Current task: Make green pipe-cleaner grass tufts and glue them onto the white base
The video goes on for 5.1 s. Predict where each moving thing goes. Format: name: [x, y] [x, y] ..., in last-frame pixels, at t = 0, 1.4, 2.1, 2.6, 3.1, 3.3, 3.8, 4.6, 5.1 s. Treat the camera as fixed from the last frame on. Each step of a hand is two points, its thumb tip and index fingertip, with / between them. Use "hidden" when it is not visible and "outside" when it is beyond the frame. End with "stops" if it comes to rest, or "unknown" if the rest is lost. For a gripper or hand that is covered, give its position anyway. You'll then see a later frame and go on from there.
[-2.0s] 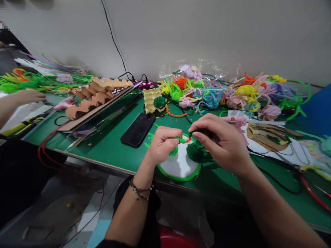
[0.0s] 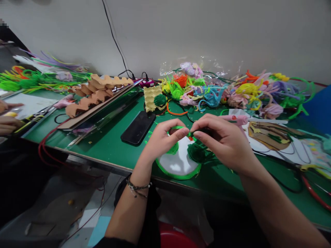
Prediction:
left hand: [194, 130]/[185, 137] [194, 129]/[187, 134] [184, 126]/[183, 127] [189, 129]/[189, 131] [184, 125]/[184, 128] [183, 125]/[183, 127] [186, 127]/[187, 130] [189, 130]/[187, 129] [189, 131]/[187, 131]
right hand: [194, 133]/[192, 136] [191, 128]/[190, 132] [195, 125]/[192, 124] [195, 125]/[191, 127] [195, 126]/[192, 123] [199, 125]/[196, 126] [195, 126]/[194, 132] [194, 128]/[193, 133] [194, 128]/[193, 135]

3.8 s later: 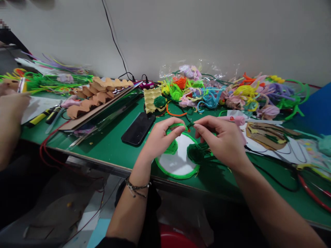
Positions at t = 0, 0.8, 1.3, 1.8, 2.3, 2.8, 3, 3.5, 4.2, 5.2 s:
light green pipe-cleaner tuft: [171, 148] [171, 148] [171, 149] [172, 148] [170, 147] [170, 147] [170, 146] [165, 138] stops
dark green pipe-cleaner tuft: [196, 152] [196, 152] [195, 152] [196, 153] [191, 146] [191, 146] [191, 146] [194, 144] stops
white round base with green rim: [177, 158] [177, 158] [177, 158] [177, 158] [177, 158] [177, 158] [177, 158] [177, 158] [177, 158] [187, 154]
left hand: [185, 127]/[186, 130] [187, 130]/[186, 130] [187, 131]/[186, 132] [186, 129]/[185, 130] [179, 125]/[179, 126] [181, 127]/[181, 127] [180, 126]/[181, 125] [171, 122]/[173, 114] [168, 178]/[160, 161] [202, 158]/[192, 137]
right hand: [194, 126]/[193, 132] [193, 128]/[192, 133] [192, 128]/[192, 135] [191, 128]/[188, 133] [193, 127]/[192, 131] [191, 128]/[189, 131] [191, 129]/[188, 128] [204, 130]/[199, 122] [249, 178]/[239, 177] [235, 135]/[215, 135]

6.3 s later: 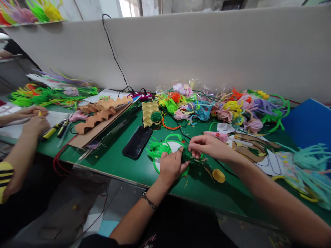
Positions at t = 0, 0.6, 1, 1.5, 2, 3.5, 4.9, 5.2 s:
white round base with green rim: [171, 156] [171, 153] [172, 162] stops
left hand: [188, 159]/[182, 149] [189, 158]/[181, 151] [178, 150]/[180, 146] [190, 145]/[183, 152] [186, 141]/[184, 150] [187, 143]/[184, 152] [174, 147]/[176, 139] [177, 142]/[173, 145]
right hand: [186, 149]/[191, 153] [189, 154]/[193, 162] [190, 149]/[192, 157] [186, 148]/[185, 152] [192, 142]/[191, 144] [194, 146]/[190, 153] [190, 147]/[191, 153] [190, 146]/[189, 153]

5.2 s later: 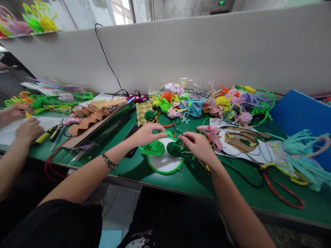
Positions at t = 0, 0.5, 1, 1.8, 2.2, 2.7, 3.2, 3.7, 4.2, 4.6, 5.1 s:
left hand: [167, 134]/[164, 138] [161, 129]/[160, 133] [158, 130]/[159, 131] [150, 144]/[151, 140] [168, 164]/[171, 154] [180, 166]/[179, 149] [178, 162]/[182, 148] [177, 161]/[179, 146] [176, 161]/[180, 146] [176, 161]/[179, 148] [177, 160]/[179, 148]
right hand: [180, 137]/[181, 145] [177, 139]/[175, 145] [179, 139]/[178, 142] [179, 146]/[177, 147] [176, 147]/[174, 148] [176, 147]/[173, 147] [176, 143]/[176, 146] [173, 143]/[176, 145] [174, 143]/[175, 144] [172, 143]/[173, 144] [171, 143]/[171, 144]

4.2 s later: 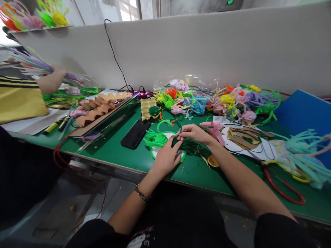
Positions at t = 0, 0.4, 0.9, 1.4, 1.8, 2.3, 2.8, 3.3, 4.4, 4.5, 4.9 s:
left hand: [179, 154]/[183, 140] [179, 154]/[182, 142] [180, 153]/[182, 142] [179, 154]/[183, 141] [179, 154]/[182, 141] [179, 153]/[182, 141] [179, 154]/[182, 141] [180, 154]/[182, 142] [162, 123]/[162, 126] [160, 125]/[161, 127] [160, 126]/[161, 127]
right hand: [178, 136]/[178, 138] [176, 136]/[177, 138] [175, 136]/[174, 137] [176, 136]/[174, 136] [176, 136]/[175, 135] [177, 136]/[176, 136] [177, 135]/[176, 134] [181, 127]/[178, 131] [179, 133]/[180, 130] [178, 133]/[178, 131] [179, 125]/[178, 123]

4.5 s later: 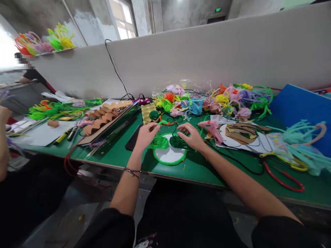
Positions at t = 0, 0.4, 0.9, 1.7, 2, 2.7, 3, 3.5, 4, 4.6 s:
light green pipe-cleaner tuft: [160, 143] [160, 143] [161, 142] [162, 141] [162, 141] [163, 141] [163, 141] [163, 141] [162, 141] [153, 141]
left hand: [160, 127]/[161, 129] [160, 128]/[161, 129] [160, 127]/[161, 128] [159, 124]/[161, 123] [159, 124]/[161, 123] [159, 124]/[163, 120] [159, 124]/[161, 119] [160, 126]/[162, 122] [165, 140]/[165, 137] [182, 150]/[175, 133]
right hand: [177, 133]/[177, 131] [177, 125]/[177, 124] [173, 126]/[173, 130] [176, 130]/[173, 132] [176, 131]/[174, 132] [175, 129]/[176, 130] [175, 129]/[176, 127] [176, 127]/[176, 125] [190, 120]/[189, 122] [220, 133]/[227, 143]

